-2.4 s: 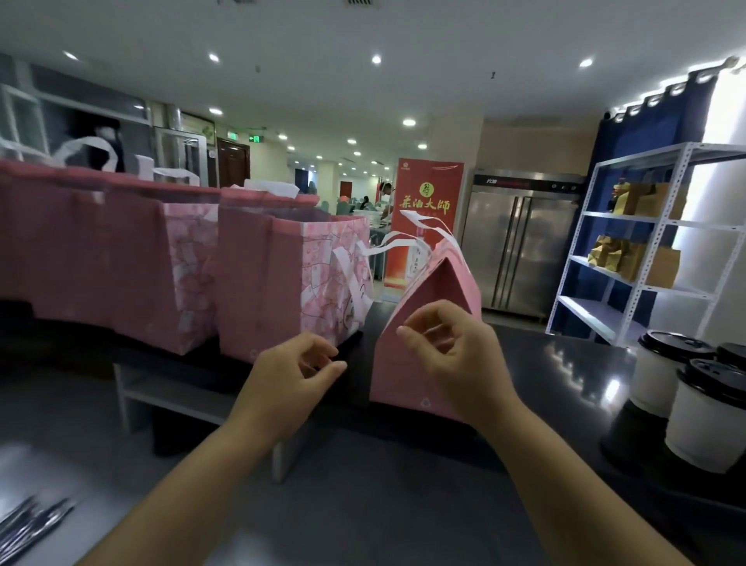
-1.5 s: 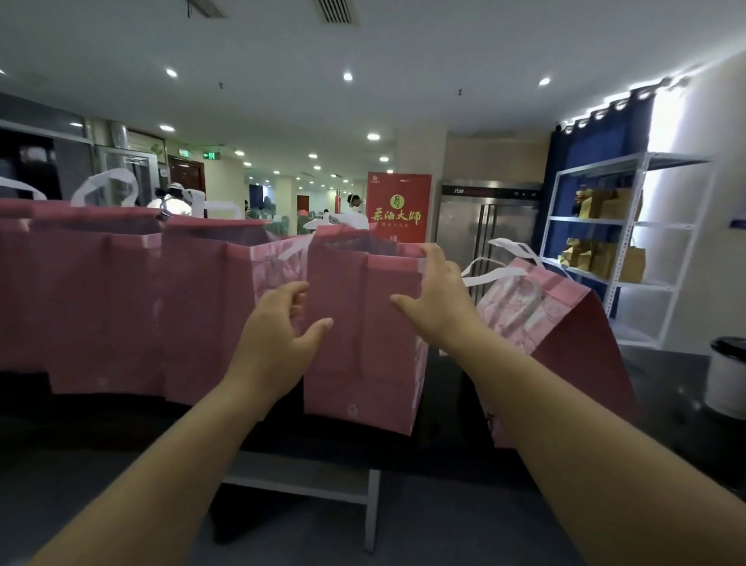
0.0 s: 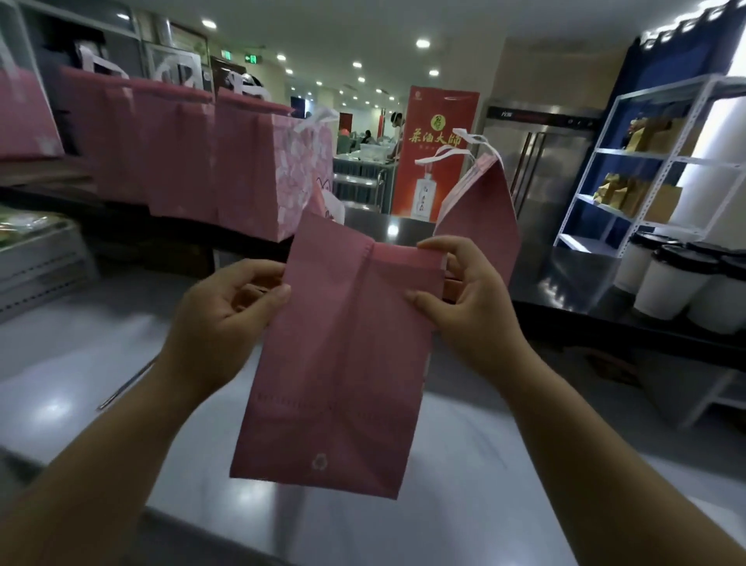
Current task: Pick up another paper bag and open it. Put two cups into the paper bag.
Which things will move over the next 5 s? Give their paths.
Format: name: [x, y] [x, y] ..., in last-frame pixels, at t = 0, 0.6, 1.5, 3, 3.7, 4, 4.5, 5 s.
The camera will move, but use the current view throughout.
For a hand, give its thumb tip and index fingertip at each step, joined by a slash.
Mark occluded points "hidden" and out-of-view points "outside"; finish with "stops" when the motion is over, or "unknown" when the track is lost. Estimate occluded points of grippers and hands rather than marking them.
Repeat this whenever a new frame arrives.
pink cat-print bag with white handles: [340, 356] [390, 401] [399, 379] [427, 396] stops
white paper cup with black lid: [674, 282] [674, 282] [674, 282] [674, 282] [666, 287] [656, 264] [605, 257] [494, 278]
left hand: [290, 287]/[298, 271] [340, 374]/[343, 362] [376, 374]/[383, 355] [651, 252]/[643, 247] [638, 249]/[631, 243] [629, 240]/[621, 236] [537, 252]/[521, 247] [408, 314]/[413, 301]
right hand: [403, 293]/[418, 248] [419, 407]/[433, 377] [483, 355]/[479, 352] [695, 279]/[700, 267] [657, 257]/[660, 237] [657, 244]/[666, 211] [646, 244]/[642, 216] [533, 260]/[524, 228]

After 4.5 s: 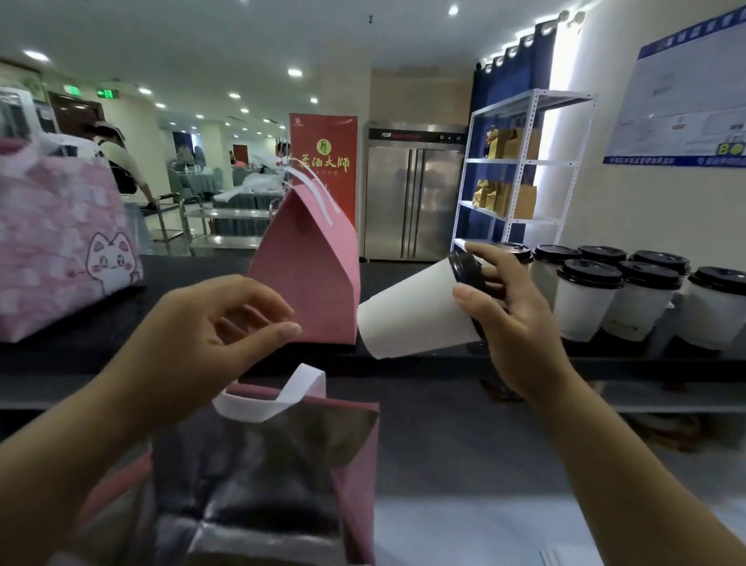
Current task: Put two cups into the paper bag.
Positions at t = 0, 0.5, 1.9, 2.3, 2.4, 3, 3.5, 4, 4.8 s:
white paper cup with black lid: [422, 309] [259, 391] outside outside outside [189, 555] stops
white paper cup with black lid: [515, 257] [515, 257] [515, 257] [515, 257] [515, 257] [515, 257] [515, 257] [515, 257] [490, 265]
left hand: [305, 335]/[295, 323] [119, 481]/[161, 433] outside/[161, 393] outside/[151, 390] [93, 549]/[154, 390] [183, 409]/[182, 378] [456, 328]/[460, 315] [473, 270]/[475, 255] [460, 272]/[462, 257]
right hand: [460, 289]/[455, 246] [279, 363]/[283, 298] outside/[161, 517] outside/[141, 532] outside/[141, 528] [258, 445]/[256, 428] [517, 340]/[522, 337] [505, 249]/[519, 224] [484, 260]/[489, 220]

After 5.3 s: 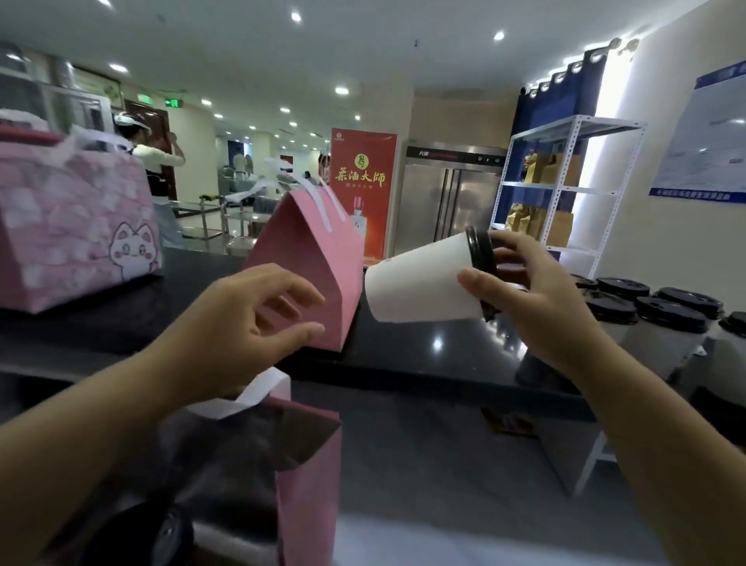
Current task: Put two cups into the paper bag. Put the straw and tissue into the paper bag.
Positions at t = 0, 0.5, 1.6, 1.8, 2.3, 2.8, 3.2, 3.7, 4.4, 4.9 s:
white paper cup with black lid: [429, 279] [240, 393] outside outside outside [133, 565] hidden hidden hidden hidden
left hand: [326, 334]/[324, 308] [130, 444]/[159, 399] outside/[167, 406] outside/[160, 403] outside/[161, 391] [56, 469]/[116, 401] outside outside outside outside
right hand: [456, 272]/[473, 234] [273, 385]/[286, 320] outside/[180, 498] outside/[180, 506] outside/[200, 527] [131, 504]/[156, 477] outside outside outside outside

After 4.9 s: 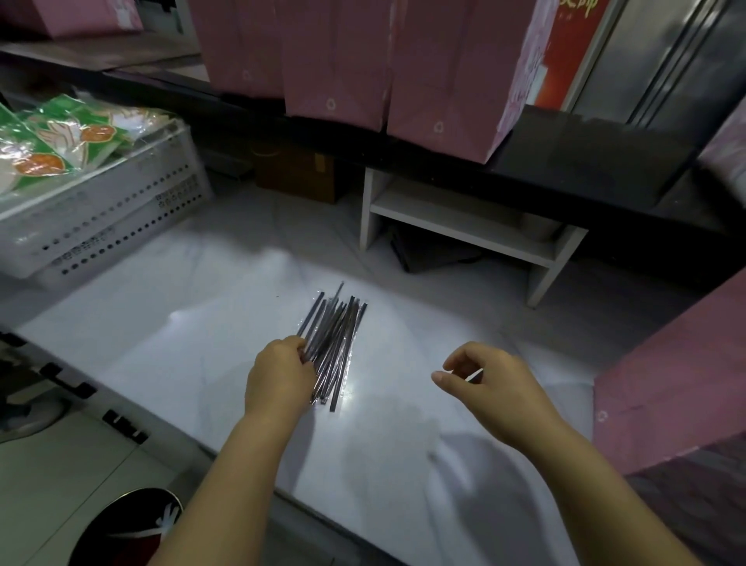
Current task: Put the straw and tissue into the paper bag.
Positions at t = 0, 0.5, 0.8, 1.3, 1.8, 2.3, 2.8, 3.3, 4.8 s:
pair of wrapped black straws: [323, 321] [321, 317] [333, 308] [407, 275] outside outside outside outside outside
left hand: [300, 361]/[304, 347] [310, 345]/[311, 350] [316, 336]/[316, 338] [380, 318]/[399, 336] outside outside outside outside outside
right hand: [433, 368]/[444, 369] [444, 379]/[454, 380] [450, 384]/[461, 386] [517, 397]/[528, 400] outside outside outside outside outside

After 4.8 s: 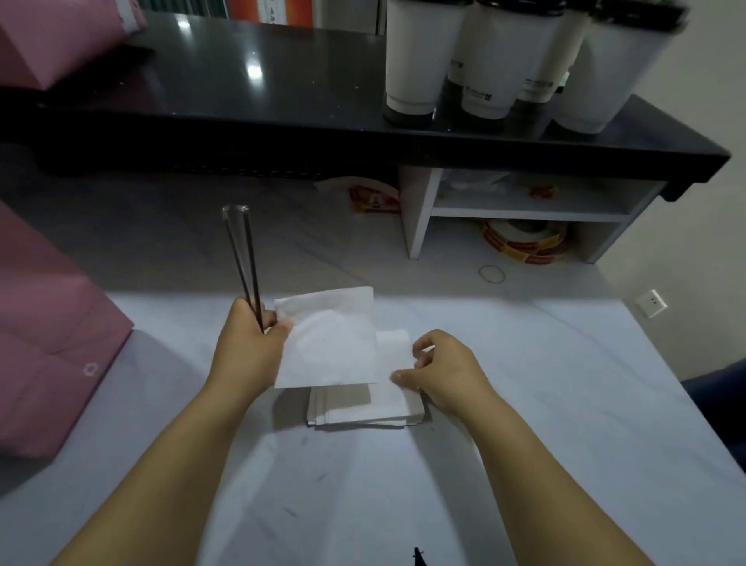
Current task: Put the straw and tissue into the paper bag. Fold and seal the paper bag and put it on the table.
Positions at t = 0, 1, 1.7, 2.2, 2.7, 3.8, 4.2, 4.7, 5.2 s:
pink cat-print bag with white handles: [52, 338] [52, 338] [52, 338] [52, 338] [52, 338] [52, 338] [52, 338] [52, 338] outside
pair of wrapped black straws: [246, 271] [275, 285] [182, 200] outside hidden outside outside hidden hidden
white tissues: [328, 337] [353, 351] [318, 294] [209, 134] outside outside stops
left hand: [284, 312]/[267, 320] [323, 319]/[292, 330] [249, 266]/[211, 265] outside unknown
right hand: [389, 373]/[412, 353] [391, 347]/[395, 345] [356, 285]/[357, 268] [202, 84]/[203, 81] outside outside outside outside outside

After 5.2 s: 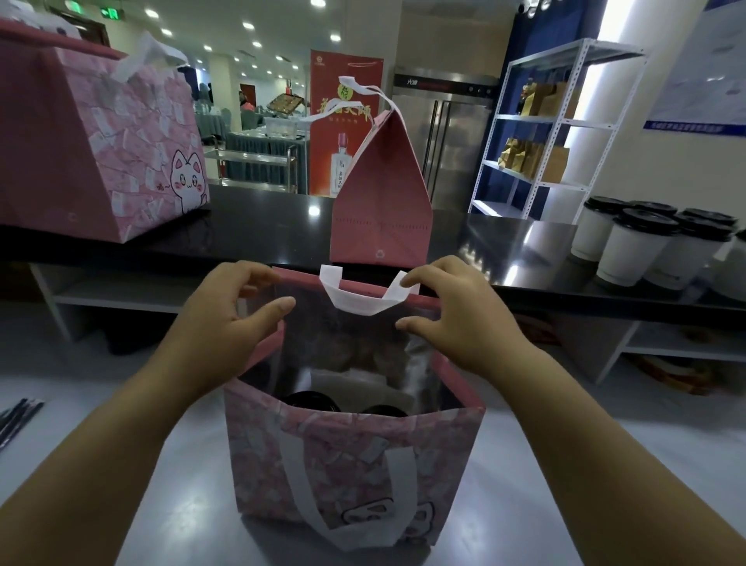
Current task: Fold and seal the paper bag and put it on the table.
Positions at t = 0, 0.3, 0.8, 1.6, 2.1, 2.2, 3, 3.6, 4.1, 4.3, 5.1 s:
pink cat-print bag with white handles: [353, 414] [352, 412] [355, 402] [354, 423] [357, 439] [355, 437] [353, 437] [345, 435] [345, 438] [346, 440] [348, 444]
left hand: [291, 301]/[285, 280] [318, 295]/[333, 246] [338, 262]/[331, 264] [275, 314]/[266, 294] [290, 450]/[283, 341] [283, 469]/[282, 346] [290, 405]/[300, 373] [283, 376]/[265, 320] [289, 377]/[315, 357] [294, 386]/[318, 368] [346, 378]/[324, 359]
right hand: [396, 320]/[401, 280] [407, 283]/[398, 277] [410, 269]/[418, 267] [457, 323]/[469, 306] [427, 464]/[427, 368] [429, 457]/[425, 373] [429, 396]/[419, 371] [443, 378]/[434, 359] [435, 383]/[411, 368] [431, 391]/[410, 373] [365, 368]/[394, 359]

